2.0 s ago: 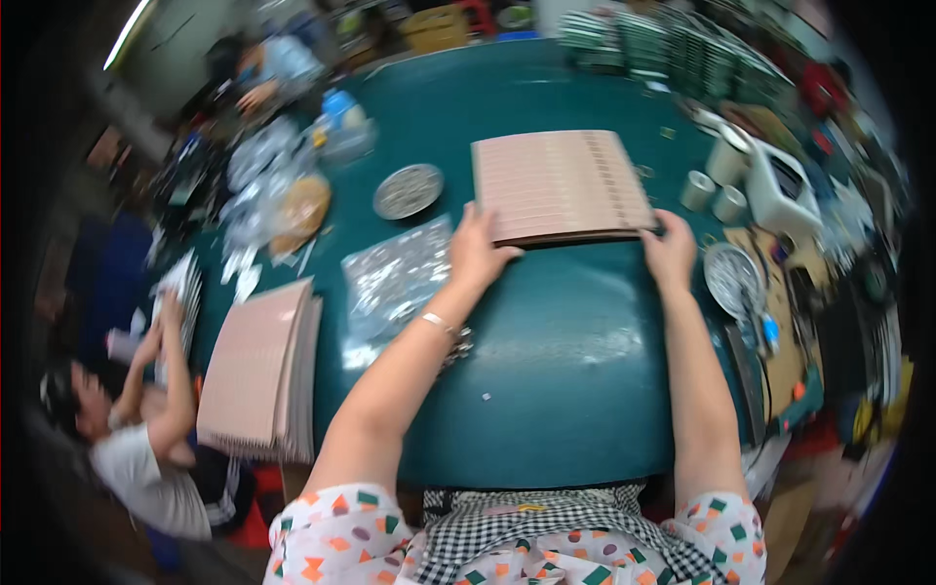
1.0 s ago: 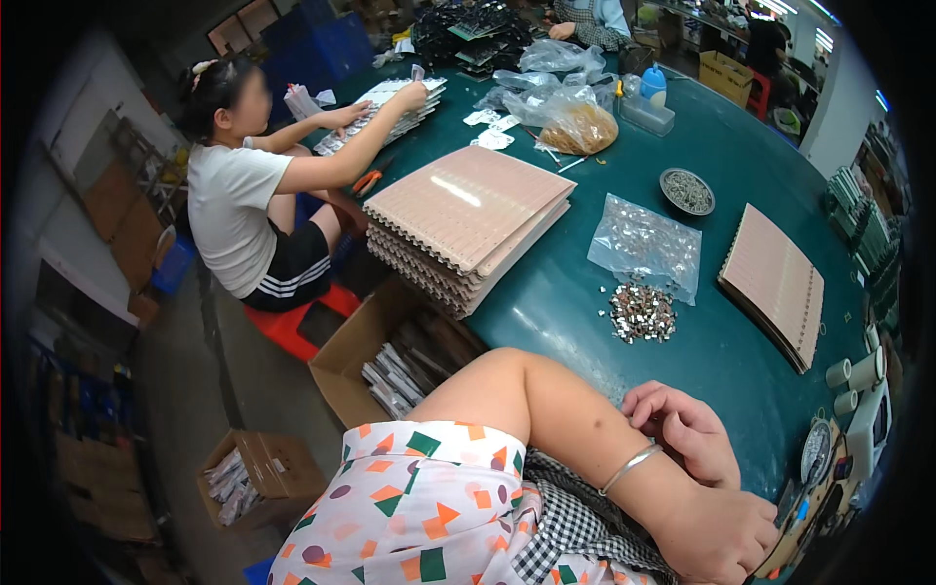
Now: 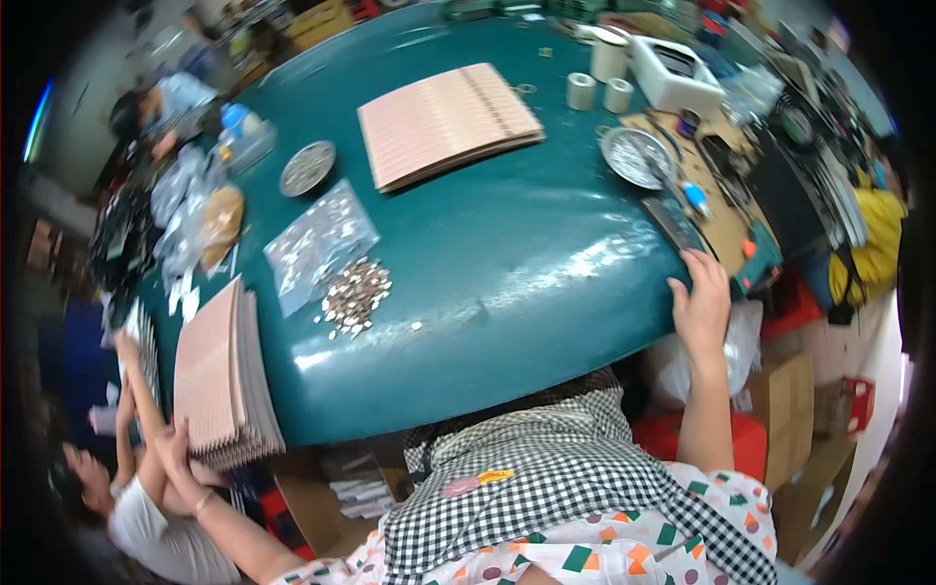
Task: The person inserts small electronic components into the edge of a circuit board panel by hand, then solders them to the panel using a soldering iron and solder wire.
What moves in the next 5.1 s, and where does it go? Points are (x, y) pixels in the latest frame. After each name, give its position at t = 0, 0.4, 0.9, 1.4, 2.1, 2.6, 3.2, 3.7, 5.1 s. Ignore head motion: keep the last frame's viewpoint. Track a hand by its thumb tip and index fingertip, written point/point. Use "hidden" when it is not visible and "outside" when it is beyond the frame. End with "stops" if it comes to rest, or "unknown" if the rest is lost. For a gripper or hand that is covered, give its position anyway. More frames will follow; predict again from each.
pink circuit board panel: (208, 363) (214, 365) (185, 384) (457, 258) (514, 252) (513, 263) (524, 267) (512, 271) (509, 268)
dark flat bar: (674, 228) (625, 246) (559, 268) hidden hidden hidden hidden hidden hidden
small metal component: (415, 325) (415, 325) (415, 325) (415, 325) (415, 325) (415, 325) (415, 325) (433, 327) (618, 283)
left hand: (193, 412)/(190, 412) (209, 391)/(190, 404) (150, 393)/(155, 389) (391, 353)/(377, 327) (461, 321)/(440, 293) (462, 328)/(441, 303) (422, 330)/(407, 306) (429, 333)/(425, 319) (352, 329)/(342, 324)
right hand: (678, 283)/(688, 254) (698, 258)/(706, 236) (605, 292)/(588, 276) (645, 259)/(612, 239) (609, 285)/(620, 252) (608, 291)/(621, 259) (629, 289)/(640, 261) (604, 318)/(605, 299) (629, 286)/(628, 281)

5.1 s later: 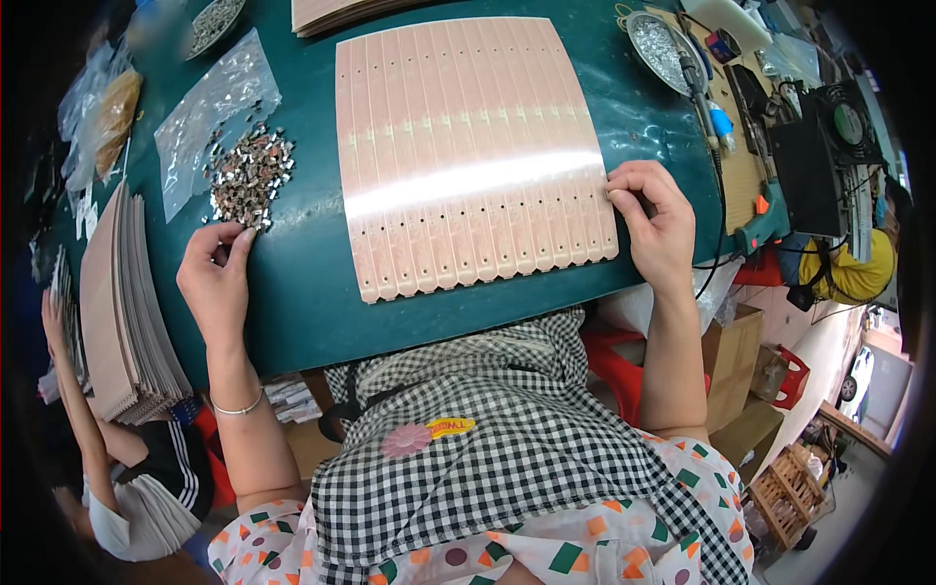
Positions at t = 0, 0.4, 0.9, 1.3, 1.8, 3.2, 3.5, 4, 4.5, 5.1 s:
small metal component: (250, 228) (246, 225) (420, 238) (487, 261) (587, 190) hidden hidden hidden hidden hidden
small metal component: hidden hidden hidden hidden hidden (471, 243) (512, 246) (569, 192) (562, 192) hidden
small metal component: hidden hidden hidden hidden hidden hidden hidden (385, 210) (442, 244) (485, 260)
left hand: (244, 235)/(232, 230) (234, 230)/(230, 229) (391, 217)/(413, 234) (470, 243)/(482, 248) (288, 175)/(281, 164) (457, 244)/(462, 229) (479, 249)/(485, 225) (384, 211)/(415, 184) (426, 241)/(431, 212) (471, 258)/(474, 247)
right hand: (616, 193)/(617, 186) (611, 190)/(610, 184) (561, 219)/(562, 190) (498, 260)/(502, 251) (601, 197)/(601, 185) (532, 242)/(525, 224) (530, 238)/(537, 230) (583, 193)/(585, 185) (577, 196)/(579, 188) (497, 256)/(495, 247)

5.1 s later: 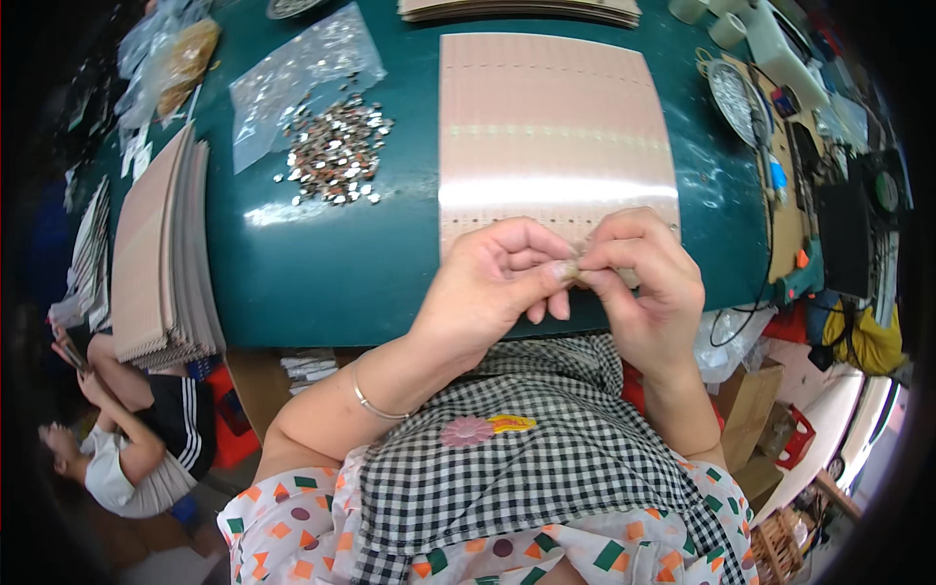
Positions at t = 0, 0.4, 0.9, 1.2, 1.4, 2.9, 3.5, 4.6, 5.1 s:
small metal component: (576, 268) (648, 213) (634, 220) (632, 218) (632, 218) hidden hidden hidden hidden
small metal component: hidden hidden hidden hidden (389, 146) (619, 218) (622, 216) hidden hidden
small metal component: hidden hidden hidden hidden hidden hidden (506, 231) (552, 273) (613, 216)
left hand: (564, 263)/(567, 254) (391, 134)/(387, 113) (382, 159)/(377, 148) (377, 151)/(374, 139) (378, 150)/(377, 140) (485, 217)/(502, 197) (491, 231)/(505, 216) (541, 263)/(542, 238) (385, 151)/(374, 140)
right hand: (586, 266)/(590, 257) (656, 217)/(659, 209) (642, 225)/(644, 217) (640, 225)/(643, 218) (640, 223)/(644, 217) (629, 222)/(632, 213) (632, 217)/(630, 206) (560, 268)/(559, 256) (627, 218)/(627, 209)

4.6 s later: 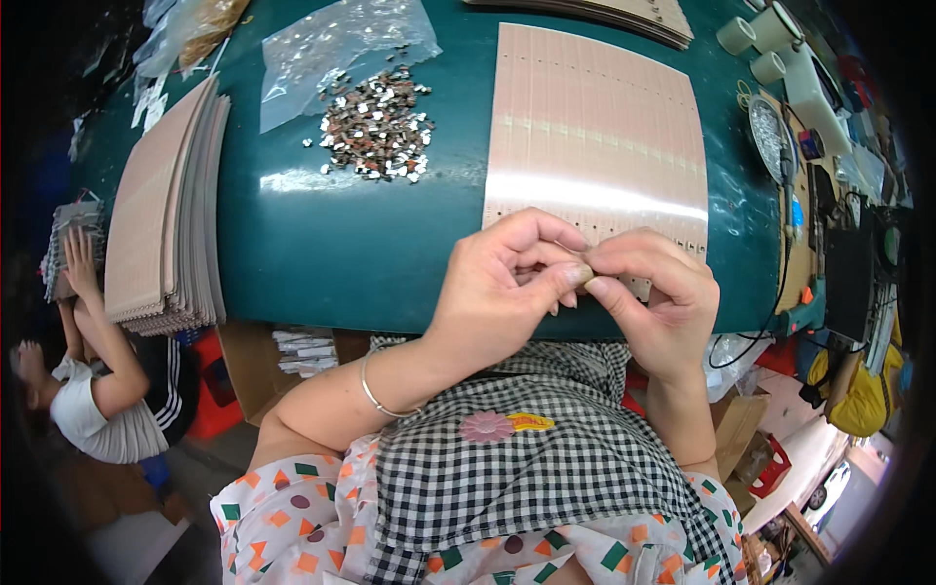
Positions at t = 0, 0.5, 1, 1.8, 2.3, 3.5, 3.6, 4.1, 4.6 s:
small metal component: (588, 278) (644, 230) (635, 229) (627, 229) hidden hidden hidden hidden hidden
small metal component: hidden hidden hidden (509, 184) (596, 265) (614, 228) (615, 227) hidden hidden
small metal component: hidden hidden hidden hidden hidden hidden hidden (535, 211) (623, 232)
left hand: (579, 267)/(581, 241) (423, 129)/(413, 117) (421, 105)/(416, 103) (500, 187)/(505, 177) (582, 254)/(585, 229) (430, 155)/(427, 141) (434, 161)/(430, 147) (520, 214)/(517, 194) (482, 195)/(481, 168)
right hand: (594, 274)/(598, 262) (658, 233)/(660, 224) (647, 232)/(648, 224) (643, 232)/(644, 224) (594, 271)/(604, 258) (630, 232)/(633, 224) (634, 235)/(638, 220) (602, 252)/(609, 234) (627, 241)/(631, 235)

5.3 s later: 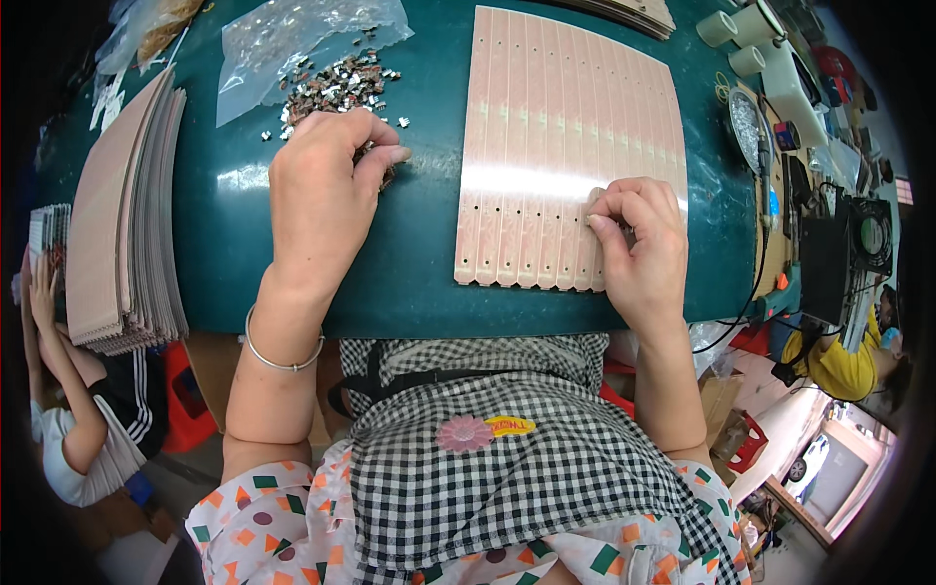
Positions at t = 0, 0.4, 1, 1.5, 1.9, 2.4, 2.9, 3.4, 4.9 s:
small metal component: (405, 149) (498, 208) (569, 256) (572, 215) (566, 215) hidden hidden hidden hidden
small metal component: hidden hidden hidden hidden (469, 183) (547, 255) (557, 211) (550, 213) hidden
left hand: (383, 151)/(381, 141) (485, 207)/(491, 195) (524, 251)/(520, 231) (400, 164)/(389, 156) (447, 190)/(450, 176) (527, 253)/(535, 240) (397, 166)/(387, 152) (393, 159)/(382, 152) (529, 260)/(528, 210)
right hand: (599, 222)/(604, 214) (600, 228)/(606, 210) (578, 256)/(584, 244) (590, 216)/(589, 210) (589, 215)/(587, 208) (556, 259)/(563, 248) (573, 215)/(574, 207) (574, 214)/(571, 207) (550, 266)/(557, 258)

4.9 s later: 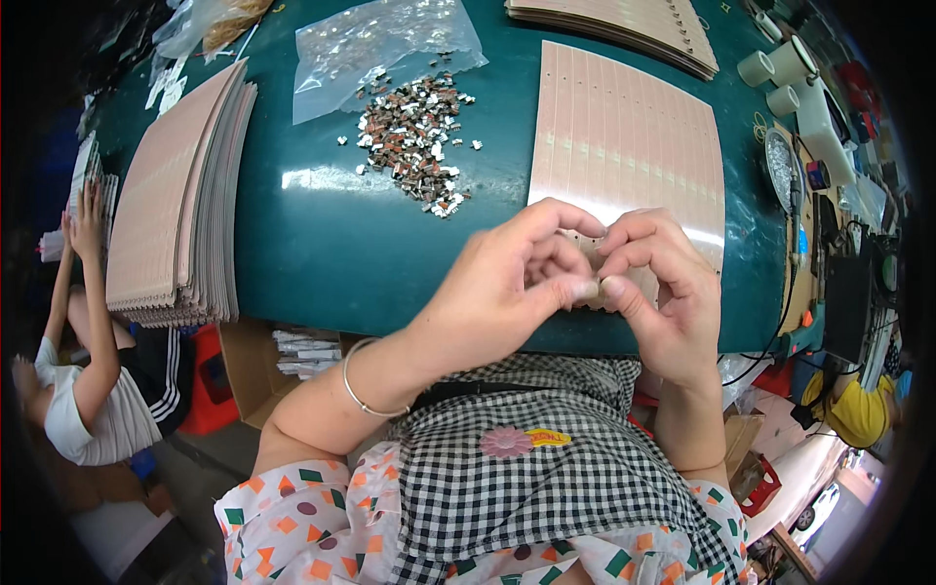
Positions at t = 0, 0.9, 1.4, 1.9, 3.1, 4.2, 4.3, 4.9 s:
small metal component: (600, 285) (597, 236) (589, 238) hidden hidden hidden hidden hidden
small metal component: hidden (502, 163) (545, 239) (570, 260) (578, 236) hidden hidden hidden
small metal component: hidden hidden hidden hidden hidden (571, 287) (575, 298) (562, 235)
left hand: (584, 279)/(586, 233) (482, 162)/(481, 150) (533, 241)/(542, 224) (543, 254)/(556, 254) (469, 199)/(465, 194) (560, 286)/(546, 211) (561, 292)/(549, 222) (466, 206)/(460, 197)
right hand: (601, 286)/(608, 279) (609, 237)/(611, 233) (601, 247)/(607, 232) (559, 302)/(576, 271) (591, 237)/(592, 230) (575, 285)/(568, 271) (578, 295)/(577, 285) (575, 241)/(577, 234)

